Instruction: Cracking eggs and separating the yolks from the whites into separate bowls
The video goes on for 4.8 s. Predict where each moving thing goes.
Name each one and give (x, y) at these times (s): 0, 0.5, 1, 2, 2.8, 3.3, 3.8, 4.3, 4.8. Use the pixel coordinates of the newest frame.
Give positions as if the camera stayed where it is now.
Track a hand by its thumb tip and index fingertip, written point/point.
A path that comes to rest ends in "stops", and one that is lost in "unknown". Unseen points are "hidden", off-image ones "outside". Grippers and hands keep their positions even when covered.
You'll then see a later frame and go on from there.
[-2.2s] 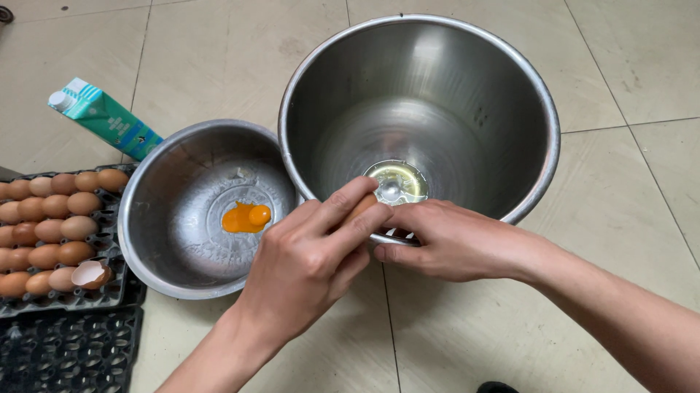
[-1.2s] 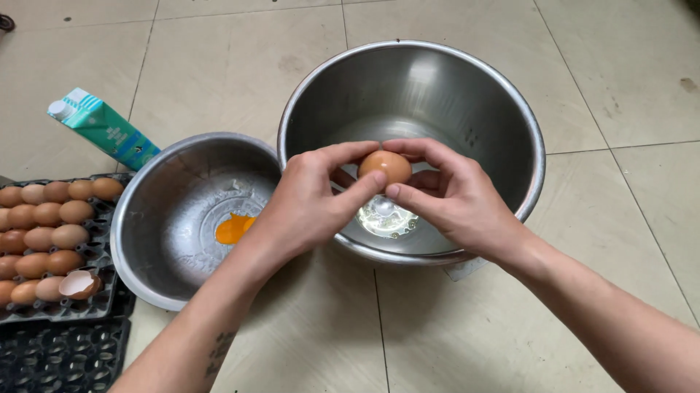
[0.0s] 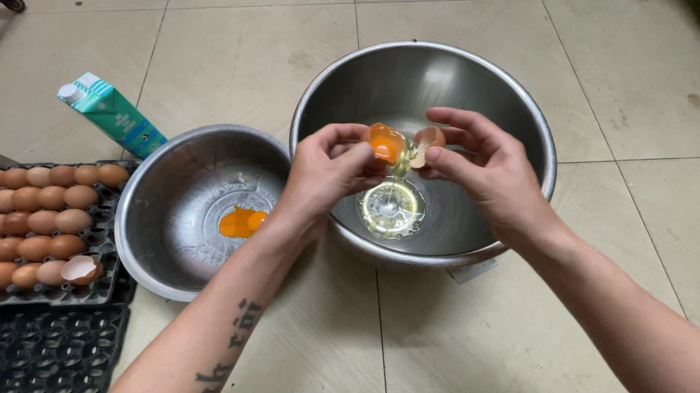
brown egg: (384, 144) (365, 145) (366, 150) (353, 141) (368, 149) (379, 147) (371, 157) (369, 152) (361, 150)
eggshell half: (428, 146) (425, 158) (412, 166) (408, 157) (429, 150) (398, 166) (403, 162) (430, 150) (397, 184)
left hand: (372, 148)/(375, 136) (351, 147)/(356, 138) (366, 153)/(361, 138) (355, 159)/(356, 121) (367, 164)/(366, 131) (374, 175)/(385, 132) (375, 173)/(374, 143) (369, 164)/(367, 137) (359, 162)/(363, 134)
right hand: (429, 153)/(427, 115) (431, 170)/(417, 136) (412, 186)/(406, 147) (405, 178)/(416, 140) (423, 162)/(408, 134) (409, 178)/(394, 146) (414, 169)/(398, 142) (427, 147)/(416, 130) (388, 194)/(374, 144)

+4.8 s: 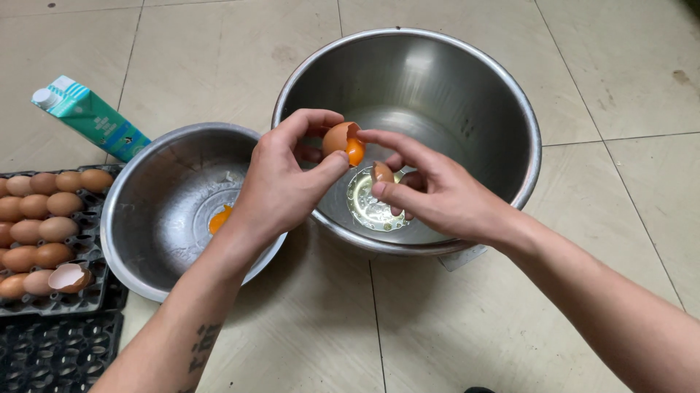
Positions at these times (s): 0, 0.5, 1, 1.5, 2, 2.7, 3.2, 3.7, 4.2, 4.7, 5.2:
brown egg: (343, 143) (356, 147) (343, 143) (360, 147) (338, 135) (313, 128) (178, 194) (159, 190) (249, 147) (382, 159) (83, 183)
eggshell half: (382, 176) (378, 163) (386, 153) (402, 147) (379, 195) (394, 165) (401, 163) (391, 167) (390, 160) hidden hidden
left hand: (342, 155)/(345, 126) (354, 174)/(364, 132) (342, 163)/(347, 127) (357, 162)/(355, 132) (341, 148)/(333, 120) (301, 139)/(299, 118) (185, 210)/(184, 175) (175, 196)/(157, 175) (263, 171)/(248, 115) (380, 182)/(387, 131) (119, 187)/(89, 160)
right hand: (373, 187)/(357, 136) (387, 168)/(375, 142) (399, 156)/(385, 132) (402, 140)/(398, 127) (367, 211)/(350, 143) (387, 173)/(382, 133) (402, 158)/(396, 141) (404, 176)/(388, 147) (404, 175)/(384, 138) (398, 182)/(370, 141) (394, 183)/(378, 136)

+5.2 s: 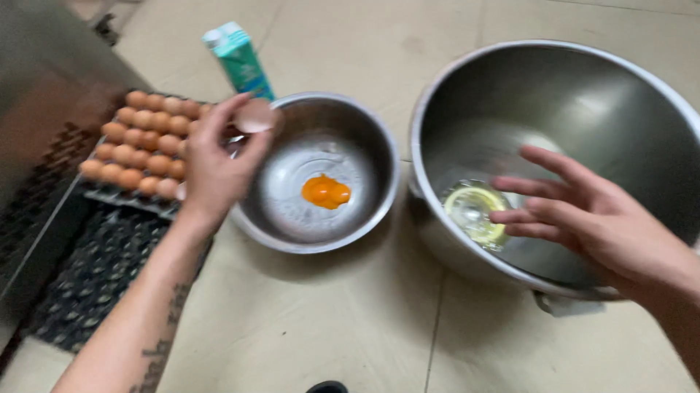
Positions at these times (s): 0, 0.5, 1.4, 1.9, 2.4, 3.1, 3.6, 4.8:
brown egg: (254, 116) (186, 189) stops
brown egg: (230, 116) (230, 116) (230, 116) (254, 124) (294, 137) (474, 221) stops
left hand: (266, 128)/(252, 97) (196, 195)/(182, 176) (207, 131)/(223, 113) (230, 114)/(238, 111) (289, 135)/(298, 111) (451, 255)/(504, 225) (456, 255)/(505, 224) (458, 253)/(509, 223)
right hand: (531, 204)/(521, 151) (526, 188)/(506, 152) (526, 190)/(508, 156) (534, 205)/(514, 172) (501, 191)/(475, 165) (479, 272)/(464, 253) (477, 268)/(468, 255) (476, 267)/(472, 258)

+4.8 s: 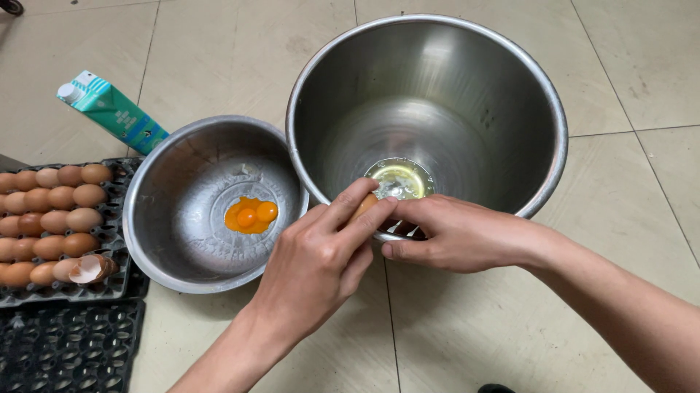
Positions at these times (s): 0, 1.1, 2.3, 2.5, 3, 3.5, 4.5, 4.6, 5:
brown egg: (365, 205) (370, 172) (396, 156) (397, 156) (395, 137) (377, 133) (349, 122) (361, 125) (390, 138)
left hand: (361, 243)/(391, 201) (373, 159)/(394, 157) (399, 166)/(401, 135) (400, 167)/(397, 137) (388, 147)/(385, 120) (372, 143)/(373, 114) (353, 143)/(370, 91) (359, 147)/(379, 99) (384, 155)/(395, 115)
right hand: (383, 249)/(382, 241) (379, 194)/(360, 144) (398, 171)/(397, 135) (399, 168)/(402, 134) (410, 146)/(407, 104) (403, 157)/(403, 108) (415, 143)/(411, 110) (413, 146)/(409, 109) (407, 151)/(399, 111)

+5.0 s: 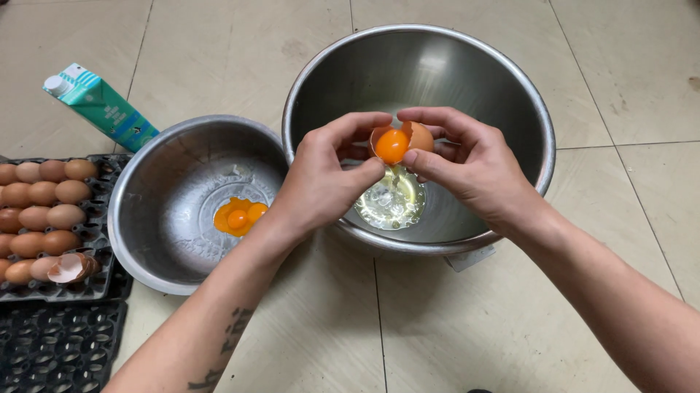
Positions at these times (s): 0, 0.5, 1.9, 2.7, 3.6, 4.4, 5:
brown egg: (388, 144) (376, 133) (369, 135) (390, 144) (365, 125) (365, 120) (333, 104)
eggshell half: (418, 140) (425, 134) (417, 139) (440, 119) (397, 177) (397, 174) (419, 151)
left hand: (381, 160)/(394, 121) (373, 151)/(376, 110) (366, 158)/(391, 114) (387, 161)/(392, 122) (365, 143)/(361, 102) (365, 135)/(360, 97) (339, 124)/(325, 81)
right hand: (405, 157)/(398, 118) (407, 153)/(402, 116) (413, 158)/(405, 116) (421, 141)/(415, 94) (385, 197)/(380, 123) (393, 185)/(376, 134) (410, 163)/(409, 105)

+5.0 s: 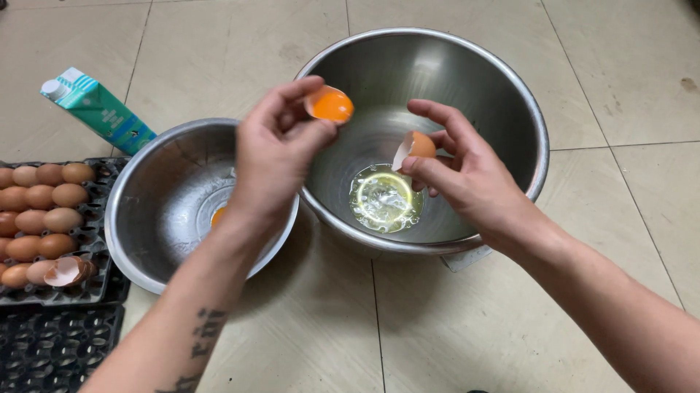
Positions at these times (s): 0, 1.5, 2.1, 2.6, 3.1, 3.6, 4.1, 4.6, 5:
brown egg: (329, 106) (169, 153) (243, 121) (358, 169) (2, 256) (62, 267) stops
pale brown egg: (39, 273) (39, 273) (39, 273) (39, 273) hidden hidden hidden outside (178, 199)
eggshell half: (415, 152) (405, 157) (384, 165) hidden hidden hidden hidden hidden hidden
left hand: (335, 126)/(321, 83) (176, 169)/(162, 132) (263, 141)/(245, 97) (364, 188)/(359, 142) (36, 251)/(10, 241) (90, 266)/(70, 253) (51, 283)/(63, 260) (28, 257)/outside (193, 201)/(206, 164)
right hand: (405, 164)/(405, 107) (411, 175)/(404, 139) (397, 186)/(380, 143) (392, 193)/(375, 131) (379, 179)/(360, 126) (379, 175)/(364, 126) (383, 172)/(367, 129) (373, 172)/(357, 130) (370, 186)/(354, 164)

